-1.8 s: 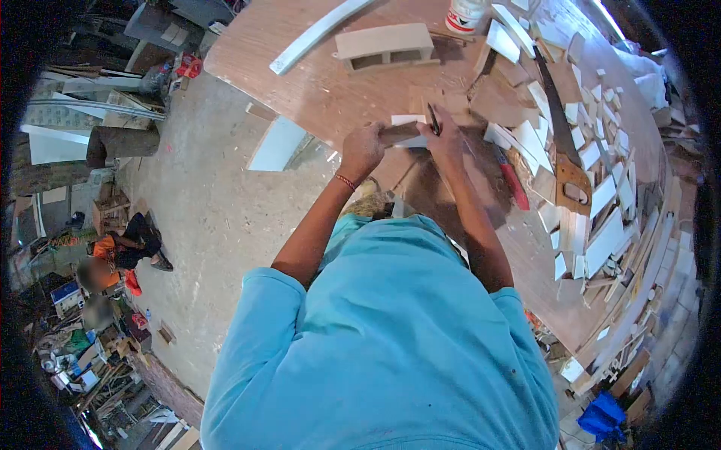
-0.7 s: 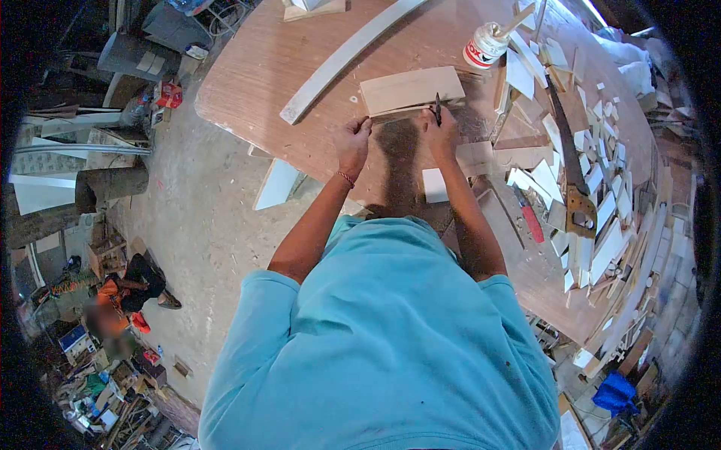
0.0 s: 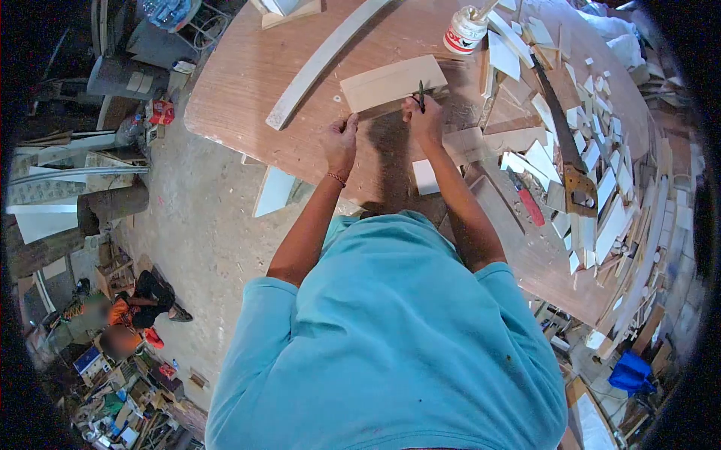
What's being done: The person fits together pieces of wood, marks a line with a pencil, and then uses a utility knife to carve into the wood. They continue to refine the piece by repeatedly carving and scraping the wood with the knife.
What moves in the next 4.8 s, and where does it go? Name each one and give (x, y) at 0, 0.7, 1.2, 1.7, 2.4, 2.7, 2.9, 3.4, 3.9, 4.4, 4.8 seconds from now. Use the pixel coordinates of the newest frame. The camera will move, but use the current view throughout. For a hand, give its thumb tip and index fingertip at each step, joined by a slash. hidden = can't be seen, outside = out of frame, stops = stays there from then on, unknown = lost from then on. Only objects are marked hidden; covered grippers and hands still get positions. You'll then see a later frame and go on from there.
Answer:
left hand: (355, 116)/(356, 120) (354, 113)/(356, 116) (354, 113)/(359, 119) (355, 112)/(356, 114) (352, 111)/(352, 112) (353, 110)/(352, 113) (353, 111)/(351, 113) (354, 114)/(343, 103) (361, 115)/(360, 103) (362, 119)/(358, 98) (365, 120)/(362, 96)

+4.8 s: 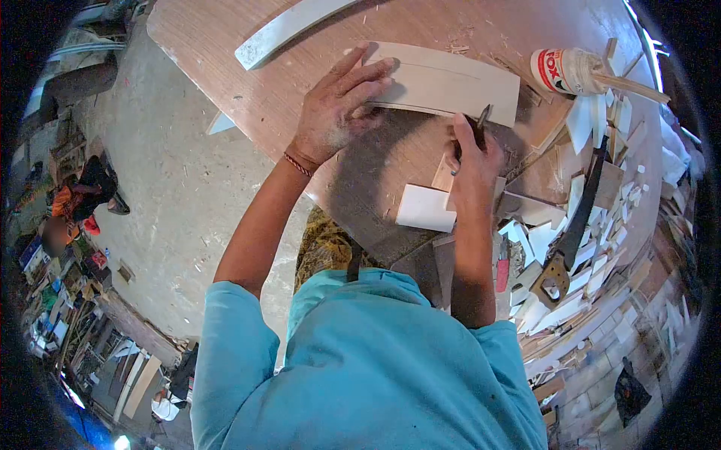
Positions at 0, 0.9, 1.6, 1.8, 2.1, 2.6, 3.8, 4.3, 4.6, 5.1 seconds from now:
black pen: (479, 125) (474, 126) (469, 125) (466, 127) (462, 129) (463, 130) (466, 128) (466, 128) stops
left hand: (376, 116)/(390, 85) (361, 110)/(358, 95) (350, 110)/(353, 99) (350, 110)/(352, 98) (353, 108)/(354, 101) (356, 111)/(355, 103) (378, 108)/(355, 98) (372, 107)/(359, 103) (368, 106)/(358, 103) (370, 110)/(356, 95)
right hand: (464, 119)/(460, 124) (459, 116)/(471, 114) (464, 120)/(469, 113) (465, 125)/(463, 112) (469, 131)/(460, 114) (464, 128)/(459, 112) (472, 133)/(461, 112) (470, 132)/(461, 110) (464, 130)/(461, 112) (464, 123)/(465, 111)

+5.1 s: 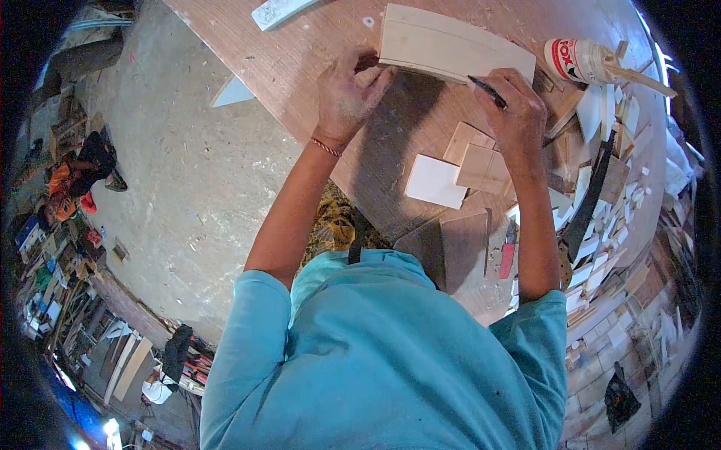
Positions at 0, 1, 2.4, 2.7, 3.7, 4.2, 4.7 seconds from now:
black pen: (488, 91) (488, 87) (476, 78) (480, 67) (459, 68) (465, 70) (492, 81)
left hand: (389, 71)/(376, 54) (400, 70)/(392, 43) (413, 73)/(395, 44) stops
right hand: (483, 91)/(485, 79) (480, 86)/(485, 81) (477, 83)/(488, 77) (496, 74)/(493, 63) (483, 72)/(462, 60) (491, 76)/(473, 66) (513, 85)/(498, 75)

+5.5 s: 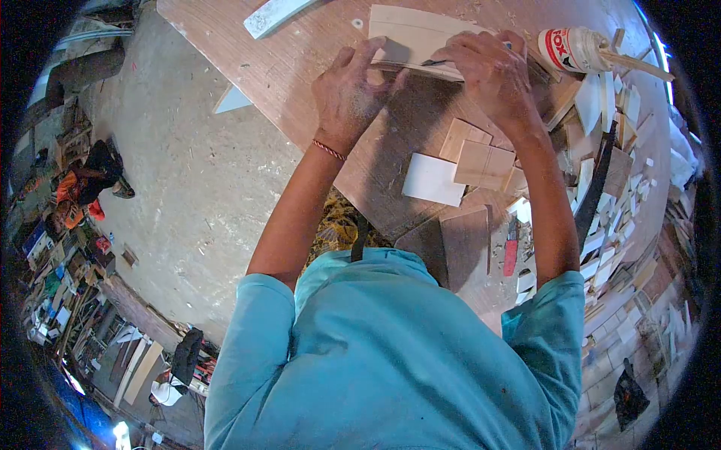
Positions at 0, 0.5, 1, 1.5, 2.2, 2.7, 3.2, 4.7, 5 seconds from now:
thin rectangular plywood piece: (419, 71) (420, 71) (421, 71) (419, 71) (418, 70) (419, 69) (420, 70) (425, 134) (519, 197)
black pen: (437, 62) (422, 61) (448, 65) (425, 60) (427, 60) (435, 61) (479, 72) (458, 152) (467, 214)
left hand: (402, 73)/(384, 42) (399, 74)/(381, 43) (405, 72)/(382, 43) (398, 74)/(382, 46) (405, 73)/(384, 44) (397, 74)/(381, 45) (401, 71)/(384, 43) (389, 156)/(392, 148) (405, 200)/(411, 203)
right hand: (465, 62)/(443, 53) (453, 56)/(430, 51) (474, 67)/(453, 57) (458, 62)/(435, 52) (460, 61)/(438, 54) (463, 62)/(443, 53) (500, 73)/(484, 68) (440, 140)/(438, 153) (450, 201)/(448, 209)

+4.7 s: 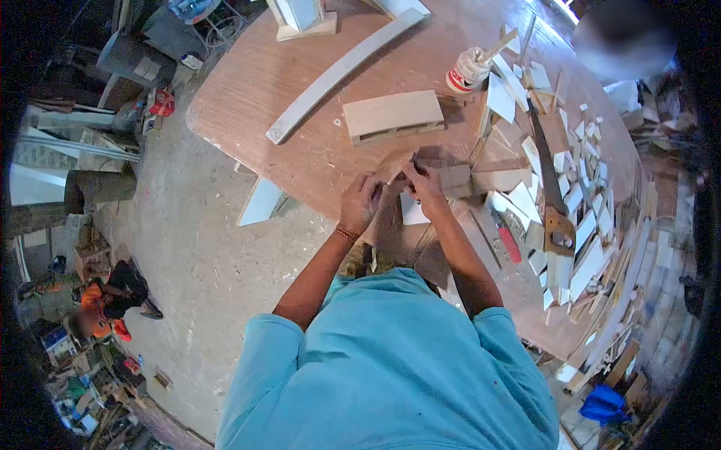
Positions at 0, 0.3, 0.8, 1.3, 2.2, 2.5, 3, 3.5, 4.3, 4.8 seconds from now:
thin rectangular plywood piece: (394, 165) (455, 165) (494, 215) (582, 305) (599, 312) (601, 305) (606, 352) (567, 404) (536, 394) (544, 383)
black pen: (417, 168) (434, 192) (509, 250) (580, 331) (598, 332) (602, 326) (597, 371) (549, 419) (517, 415) (530, 404)
left hand: (380, 187)/(379, 180) (397, 203)/(399, 198) (460, 233)/(462, 207) (567, 314)/(571, 303) (588, 322)/(588, 314) (587, 316)/(589, 308) (594, 356)/(610, 339) (562, 400)/(579, 395) (532, 391)/(547, 382) (543, 381)/(558, 373)
right hand: (403, 165)/(407, 174) (420, 187)/(422, 195) (502, 239)/(498, 244) (577, 323)/(574, 317) (599, 328)/(594, 321) (598, 321)/(598, 315) (598, 364)/(598, 359) (553, 412)/(556, 407) (520, 408)/(524, 401) (532, 400)/(535, 391)

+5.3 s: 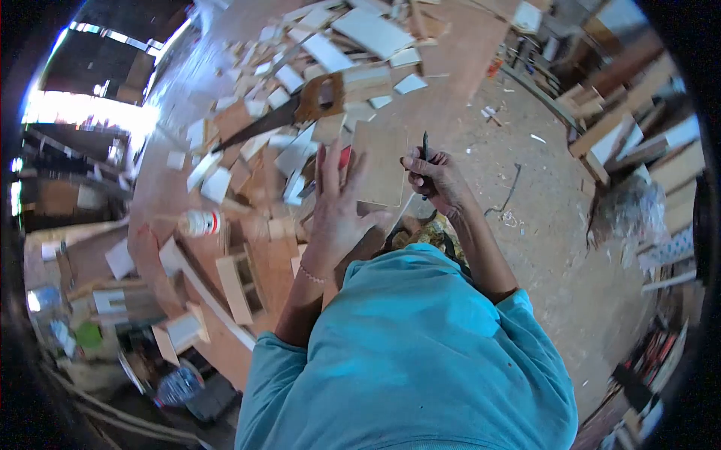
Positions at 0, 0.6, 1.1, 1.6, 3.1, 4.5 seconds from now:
thin rectangular plywood piece: (380, 164) (300, 232) (326, 225) (338, 215) stops
black pen: (426, 155) hidden hidden (317, 184) stops
red utility knife: (345, 157) (345, 157) (328, 166) (364, 185) (366, 199) (366, 198)
left hand: (372, 199)/(354, 146) (306, 249)/(299, 230) (337, 233)/(325, 218) (345, 224)/(339, 216) (339, 222)/(338, 219) (340, 221)/(339, 219)
right hand: (408, 161)/(407, 157) (328, 195)/(322, 191) (329, 173)/(317, 168) (362, 188)/(363, 185) (364, 202)/(378, 199) (363, 202)/(377, 198)

